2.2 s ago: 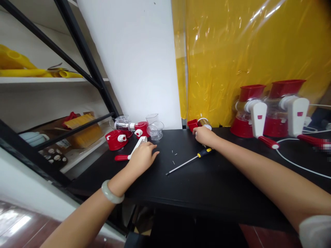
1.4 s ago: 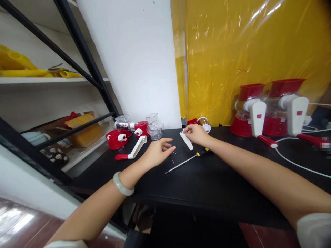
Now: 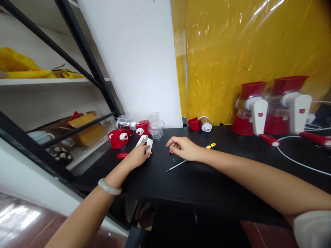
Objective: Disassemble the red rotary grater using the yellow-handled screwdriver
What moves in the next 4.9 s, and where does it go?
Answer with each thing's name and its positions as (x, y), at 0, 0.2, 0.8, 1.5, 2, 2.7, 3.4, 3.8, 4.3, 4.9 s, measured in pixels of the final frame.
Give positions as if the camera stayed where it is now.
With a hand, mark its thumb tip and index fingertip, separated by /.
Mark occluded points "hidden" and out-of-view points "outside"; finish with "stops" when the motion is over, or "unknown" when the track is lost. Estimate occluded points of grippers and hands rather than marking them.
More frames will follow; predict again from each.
white plastic crank cover plate: (149, 145) (148, 145) (151, 147) (140, 153) stops
white crank arm with red grip: (138, 145) (138, 145) (138, 145) (143, 143) (144, 142) (132, 150) (122, 157) stops
left hand: (150, 152)/(150, 146) (150, 155)/(152, 149) (150, 158)/(151, 154) (148, 146)/(145, 140) (150, 151)/(149, 149) (166, 122)/(163, 114) (199, 136)/(191, 136) (208, 156)/(200, 150) (211, 152)/(200, 147) (159, 117)/(147, 112)
right hand: (171, 149)/(168, 148) (171, 150)/(167, 148) (172, 149)/(168, 148) (172, 150)/(168, 150) (171, 150)/(168, 151) (257, 54)/(258, 50) (238, 104)/(260, 91) (239, 104)/(260, 92) (239, 105)/(260, 93) (201, 90)/(207, 78)

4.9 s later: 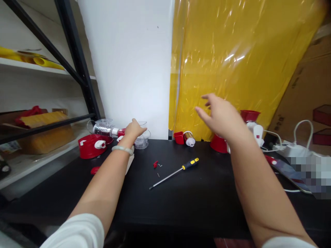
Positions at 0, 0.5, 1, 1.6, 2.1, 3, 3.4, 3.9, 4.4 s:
clear plastic grater housing: (142, 136) (148, 122) (148, 125) (147, 128) (152, 133) stops
yellow and black screwdriver: (179, 170) (178, 170) (186, 151) (187, 148) stops
left hand: (148, 127)/(136, 121) (138, 119)/(145, 120) unknown
right hand: (195, 110)/(200, 101) (185, 171)/(182, 164) (194, 157)/(193, 153) (194, 154)/(193, 150) (208, 139)/(204, 142) (204, 142)/(206, 156) (200, 147)/(202, 145) unknown

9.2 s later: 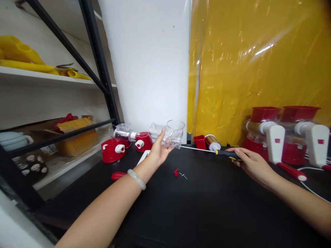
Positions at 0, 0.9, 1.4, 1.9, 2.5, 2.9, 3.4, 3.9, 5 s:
left hand: (164, 129)/(167, 132) (174, 133)/(167, 130) (171, 130)/(171, 133) (166, 133)/(174, 136) (166, 133)/(171, 136) (166, 133)/(171, 136) (166, 133)/(171, 135) (167, 133)/(174, 135) (164, 132)/(168, 132)
right hand: (233, 150)/(227, 151) (223, 169)/(219, 163) (230, 152)/(224, 155) (245, 142)/(234, 151) (240, 146)/(239, 145) (239, 146)/(237, 146) (240, 150)/(240, 144) (235, 148)/(239, 145) unknown

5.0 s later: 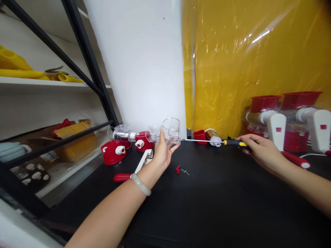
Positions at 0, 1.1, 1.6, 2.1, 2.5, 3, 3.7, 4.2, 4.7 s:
yellow and black screwdriver: hidden hidden (222, 140) (220, 141) (219, 141) (217, 144) (215, 139) (217, 140) (219, 143)
left hand: (163, 130)/(167, 130) (158, 132)/(163, 129) (163, 132)/(163, 132) (163, 132)/(165, 131) (164, 132)/(164, 135) (162, 131)/(160, 133) (161, 132)/(160, 135) (161, 132)/(161, 135) (164, 133)/(163, 134)

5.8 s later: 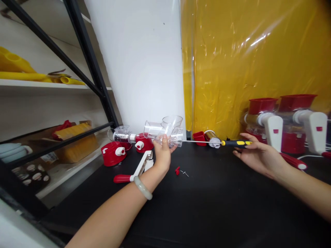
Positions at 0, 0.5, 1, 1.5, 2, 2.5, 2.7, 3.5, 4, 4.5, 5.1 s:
clear plastic grater housing: (165, 131) (163, 130) (160, 128) (165, 135) (163, 135) (161, 133) stops
yellow and black screwdriver: (219, 143) (218, 142) (214, 138) (219, 148) (218, 151) (215, 151) (215, 153) (218, 152) (217, 150) stops
left hand: (163, 134)/(162, 137) (162, 133)/(162, 134) (161, 131)/(159, 134) (165, 138)/(161, 140) (164, 138)/(159, 140) (160, 138)/(157, 140) (159, 138)/(156, 140) (160, 138)/(157, 140) (159, 138)/(157, 140) stops
right hand: (243, 140)/(242, 135) (244, 137)/(239, 134) (243, 133)/(238, 135) (247, 142)/(246, 143) (248, 144)/(244, 146) (240, 148)/(237, 150) (234, 149)/(233, 155) (242, 151)/(244, 145) (243, 150)/(245, 146) (239, 151)/(239, 150) (241, 153)/(241, 147)

